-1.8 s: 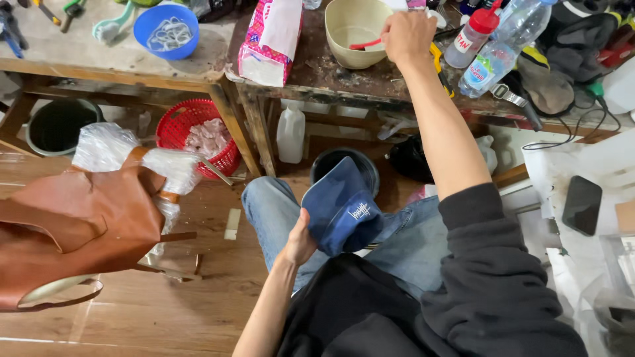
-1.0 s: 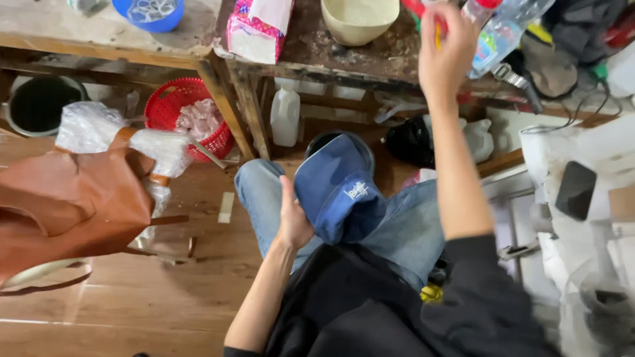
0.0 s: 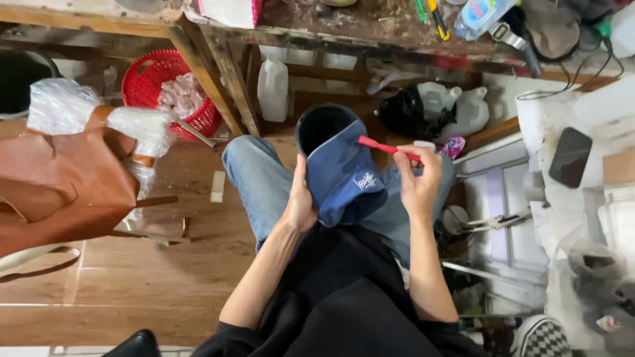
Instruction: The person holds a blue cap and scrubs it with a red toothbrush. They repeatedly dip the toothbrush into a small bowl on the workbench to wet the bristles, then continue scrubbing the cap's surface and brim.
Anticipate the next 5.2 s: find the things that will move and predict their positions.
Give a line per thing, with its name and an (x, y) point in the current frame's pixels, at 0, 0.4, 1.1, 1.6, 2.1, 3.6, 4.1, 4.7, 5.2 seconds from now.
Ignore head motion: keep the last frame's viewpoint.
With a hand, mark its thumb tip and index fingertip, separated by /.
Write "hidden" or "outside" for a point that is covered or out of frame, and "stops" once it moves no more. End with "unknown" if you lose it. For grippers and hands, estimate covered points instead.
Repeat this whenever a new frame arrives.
blue cap: (344, 177) (346, 179) (350, 179) (350, 181) (351, 185) (350, 188) stops
red toothbrush: (389, 150) (359, 168) (381, 150) (381, 150) (368, 159) (367, 169) (397, 152) stops
left hand: (299, 154)/(341, 161) (305, 160)/(343, 166) (310, 160)/(346, 164) (314, 163)/(347, 168) (319, 165)/(345, 169) (326, 168)/(346, 162) (327, 173)/(347, 169) (313, 162)/(345, 169) (309, 162)/(343, 170)
right hand: (399, 156)/(401, 155) (376, 170)/(380, 167) (389, 156)/(392, 153) (393, 155)/(396, 154) (383, 161)/(386, 159) (383, 171)/(387, 165) (409, 159)/(411, 158) stops

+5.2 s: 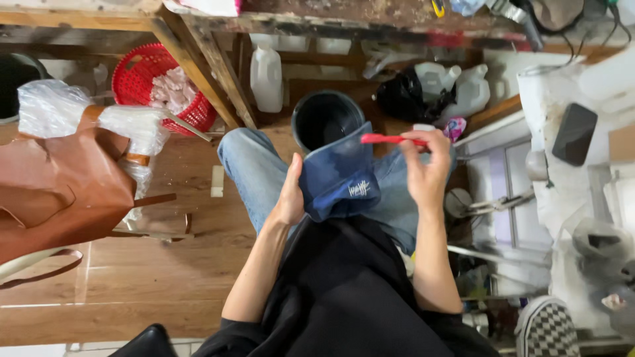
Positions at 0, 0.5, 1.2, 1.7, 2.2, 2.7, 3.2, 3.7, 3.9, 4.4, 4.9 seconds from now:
blue cap: (339, 177) (338, 172) (335, 168) (338, 168) (341, 176) (339, 176) (342, 173) (343, 173) (332, 158) (333, 158) (338, 177)
red toothbrush: (394, 140) (357, 163) (379, 152) (361, 163) (372, 152) (395, 136) (377, 144) (368, 162) (399, 140) (391, 147) (351, 163)
left hand: (299, 154)/(336, 160) (301, 153)/(333, 152) (307, 146)/(342, 150) (284, 153)/(329, 155) (292, 158)/(330, 160) (297, 152)/(337, 159) (301, 164)/(333, 164) (306, 179)/(348, 162) (313, 191)/(347, 159) (302, 197)/(342, 164) (300, 172)/(346, 162)
right hand: (403, 144)/(405, 142) (372, 163)/(377, 159) (391, 152)/(396, 148) (377, 157)/(379, 160) (386, 152)/(389, 150) (406, 140)/(409, 140) (394, 148)/(397, 146) (386, 164)/(388, 161) (417, 146)/(416, 143) (406, 147)/(405, 145) (369, 161)/(373, 158)

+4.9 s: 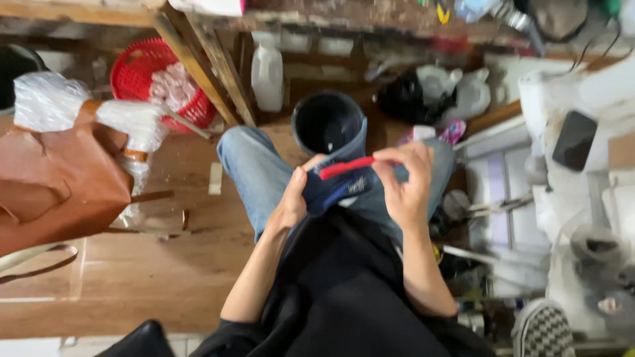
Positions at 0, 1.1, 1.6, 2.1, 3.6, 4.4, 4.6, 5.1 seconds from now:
red toothbrush: (354, 165) (399, 142) (395, 148) (367, 169) (357, 167) (375, 141) (385, 136) (356, 154)
left hand: (302, 173)/(349, 164) (302, 174)/(332, 167) (298, 166)/(332, 164) (297, 154)/(338, 152) (291, 158)/(326, 155) (301, 162)/(329, 162) (300, 162)/(328, 163) (304, 162)/(335, 163)
right hand: (372, 163)/(376, 160) (411, 149)/(412, 147) (408, 152)/(410, 150) (380, 165)/(383, 162) (373, 166)/(377, 164) (388, 148)/(391, 147) (396, 144)/(398, 142) (370, 158)/(374, 155)

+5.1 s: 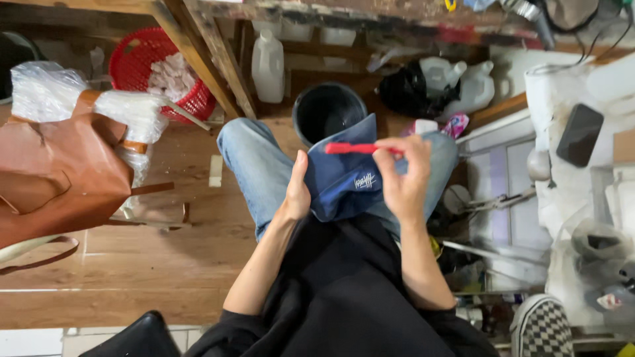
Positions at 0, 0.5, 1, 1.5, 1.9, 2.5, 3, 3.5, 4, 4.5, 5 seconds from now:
blue cap: (344, 172) (339, 172) (334, 165) (329, 164) (316, 157) (312, 156) (320, 153) (332, 158) (335, 164) stops
red toothbrush: (360, 149) (384, 138) (390, 145) (359, 150) outside hidden hidden (346, 144) (359, 144) (372, 133) (362, 149)
left hand: (307, 156)/(338, 158) (294, 151)/(328, 150) (285, 148)/(321, 146) (272, 144)/(314, 144) (267, 146)/(304, 136) (267, 152)/(306, 140) (274, 152)/(313, 144) (291, 147)/(334, 145) (300, 146)/(344, 150) (303, 152)/(348, 156) (299, 155)/(353, 160)
right hand: (375, 152)/(379, 150) (400, 147)/(402, 145) (400, 148)/(403, 144) (369, 151)/(373, 150) outside outside outside (357, 141)/(364, 136) (369, 138)/(377, 136) (389, 127)/(397, 121) (373, 137)/(381, 135)

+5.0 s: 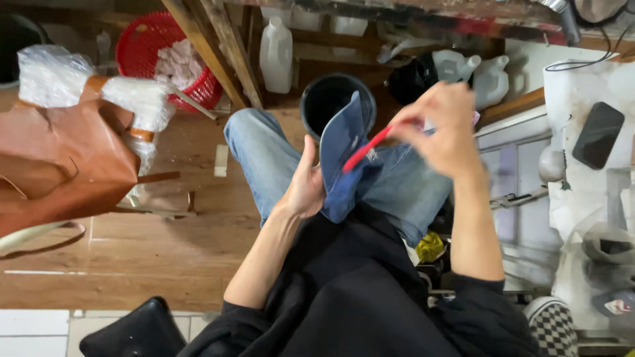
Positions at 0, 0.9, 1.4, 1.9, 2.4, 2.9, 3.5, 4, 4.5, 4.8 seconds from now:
red toothbrush: (371, 146) (378, 142) (366, 157) (360, 162) (366, 154) (373, 149) (359, 169) (363, 162) (381, 142) (381, 141)
right hand: (383, 134)/(392, 132) (396, 130)/(402, 126) (379, 145)/(388, 138) (369, 152)/(382, 147) (378, 149)/(385, 143) (385, 148)/(391, 141) (374, 163)/(383, 157) (380, 152)/(387, 152) (396, 135)/(403, 129) (396, 132)/(404, 127)

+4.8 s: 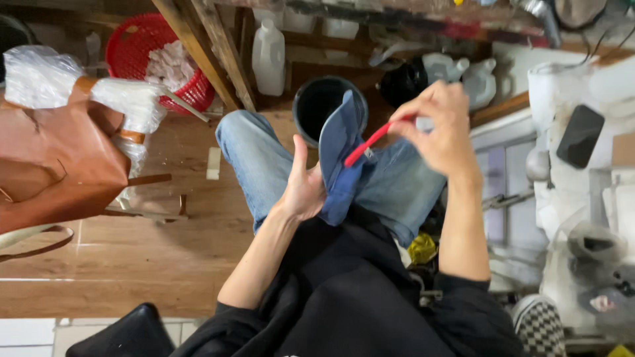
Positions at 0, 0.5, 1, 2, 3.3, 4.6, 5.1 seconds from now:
blue cap: (343, 159) (345, 158) (347, 160) (340, 163) (345, 155) (351, 151) (332, 144)
red toothbrush: (373, 140) (363, 154) (363, 152) (365, 151) (362, 154) (421, 136) (430, 10)
left hand: (297, 149)/(358, 146) (291, 147)/(360, 145) (282, 147)/(352, 148) (290, 145)/(359, 147) (284, 154)/(350, 153) (294, 149)/(346, 148) (276, 145)/(329, 142)
right hand: (387, 130)/(395, 125) (374, 142)/(382, 140) (378, 146)/(384, 142) (379, 144)/(386, 138) (383, 157)/(388, 157) (429, 147)/(429, 143) (450, 41)/(446, 40)

